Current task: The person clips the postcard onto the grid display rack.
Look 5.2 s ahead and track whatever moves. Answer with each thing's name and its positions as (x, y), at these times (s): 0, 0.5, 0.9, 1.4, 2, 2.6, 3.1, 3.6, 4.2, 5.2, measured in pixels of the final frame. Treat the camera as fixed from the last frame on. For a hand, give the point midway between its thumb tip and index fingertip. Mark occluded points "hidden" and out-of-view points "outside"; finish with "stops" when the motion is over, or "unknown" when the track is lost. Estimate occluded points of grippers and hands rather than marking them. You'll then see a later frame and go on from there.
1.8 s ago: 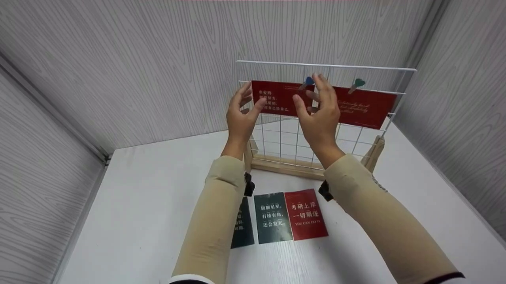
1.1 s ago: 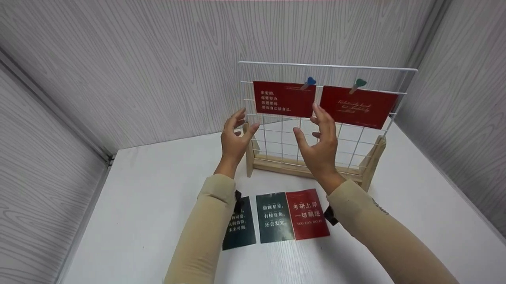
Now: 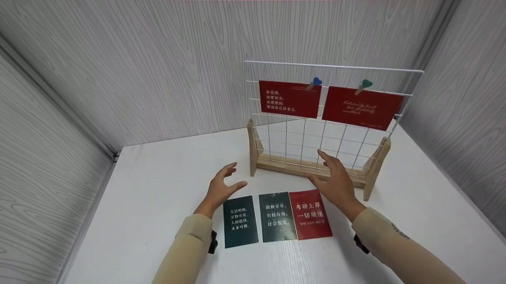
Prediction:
dark green postcard with four lines of text: (240, 222) (240, 222) (240, 222) (240, 222) (240, 222) (241, 224) (240, 223) (237, 221) (233, 212) (252, 186)
pink heart clothespin: hidden hidden hidden hidden (350, 205) (350, 205) (350, 204) (344, 202) (340, 195) (324, 178)
left hand: (239, 169) (234, 187) (231, 198) (230, 204) (230, 205) (230, 206) (229, 205) (222, 202) (214, 191) (234, 164)
right hand: (309, 159) (320, 172) (330, 179) (341, 189) (346, 198) (346, 202) (347, 201) (341, 201) (336, 192) (321, 169)

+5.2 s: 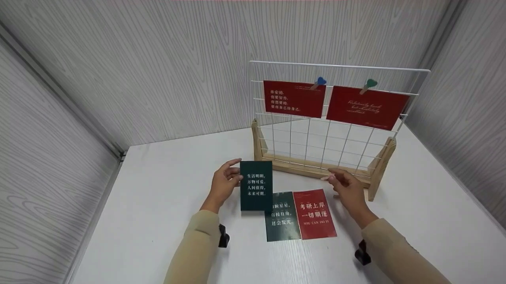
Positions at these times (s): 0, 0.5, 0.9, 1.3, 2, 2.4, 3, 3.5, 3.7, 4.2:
dark green postcard with four lines of text: (256, 185) (264, 177) (274, 171) (280, 167) (287, 158) (289, 155) stops
pink heart clothespin: (328, 177) (320, 164) (312, 157) (306, 147) (301, 136) (300, 133) stops
left hand: (239, 164) (248, 156) (257, 149) (263, 145) (270, 137) (272, 134) stops
right hand: (325, 169) (317, 156) (310, 152) (305, 142) (301, 131) (299, 128) (298, 125) stops

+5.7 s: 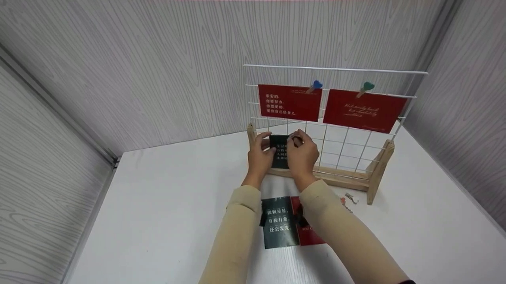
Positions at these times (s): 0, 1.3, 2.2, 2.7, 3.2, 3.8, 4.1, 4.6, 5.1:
dark green postcard with three lines of text: (280, 222) (280, 222) (280, 222) (280, 222) (279, 223) (278, 223) (276, 218) (274, 210) (280, 196)
left hand: (269, 136) (273, 182) (269, 199) (269, 201) (268, 202) (264, 203) (261, 199) (259, 186) (263, 172)
right hand: (290, 130) (297, 161) (327, 183) (336, 190) (336, 194) (331, 195) (330, 197) (330, 195) (330, 188)

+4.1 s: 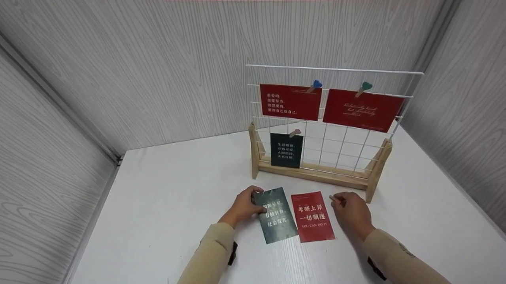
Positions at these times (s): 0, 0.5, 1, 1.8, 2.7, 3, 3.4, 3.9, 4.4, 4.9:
dark green postcard with three lines of text: (276, 215) (274, 207) (280, 194) (295, 177) (309, 168) (313, 165) (317, 162) (319, 160) stops
orange heart clothespin: (335, 198) (335, 197) (338, 189) (334, 171) (330, 154) (330, 146) (331, 139) (330, 139) (328, 139) (325, 139)
left hand: (262, 196) (260, 184) (264, 171) (278, 155) (292, 145) (296, 143) (299, 139) (302, 138) stops
right hand: (330, 196) (329, 193) (330, 186) (330, 166) (331, 148) (331, 140) (333, 134) (330, 132) (327, 132) (324, 132)

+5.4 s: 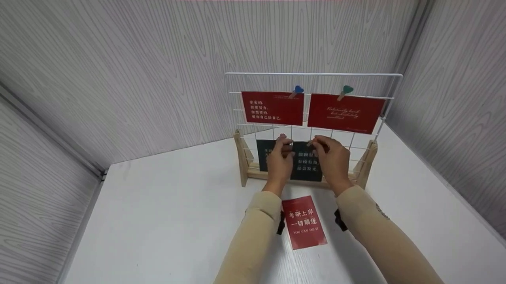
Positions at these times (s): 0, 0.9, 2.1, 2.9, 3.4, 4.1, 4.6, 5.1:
white heart clothespin: hidden hidden hidden hidden (340, 198) (339, 196) (339, 197) (331, 192)
left hand: (289, 143) (292, 151) (295, 200) (292, 204) stops
right hand: (311, 135) (312, 140) (318, 172) (335, 189) (334, 191) (332, 191) (333, 191) (325, 187)

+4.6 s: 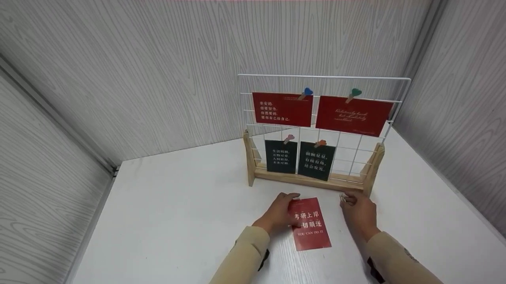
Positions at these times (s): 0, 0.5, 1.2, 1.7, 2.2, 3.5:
red postcard with large white characters: (310, 224) (308, 221) (310, 209) (313, 203) (318, 195) (338, 181)
white heart clothespin: (345, 199) (337, 194) (338, 191) (344, 186) (344, 175) (349, 157)
left hand: (297, 204) (295, 202) (293, 186) (297, 179) (302, 172) (320, 156)
right hand: (339, 193) (331, 189) (334, 187) (340, 180) (343, 170) (350, 150)

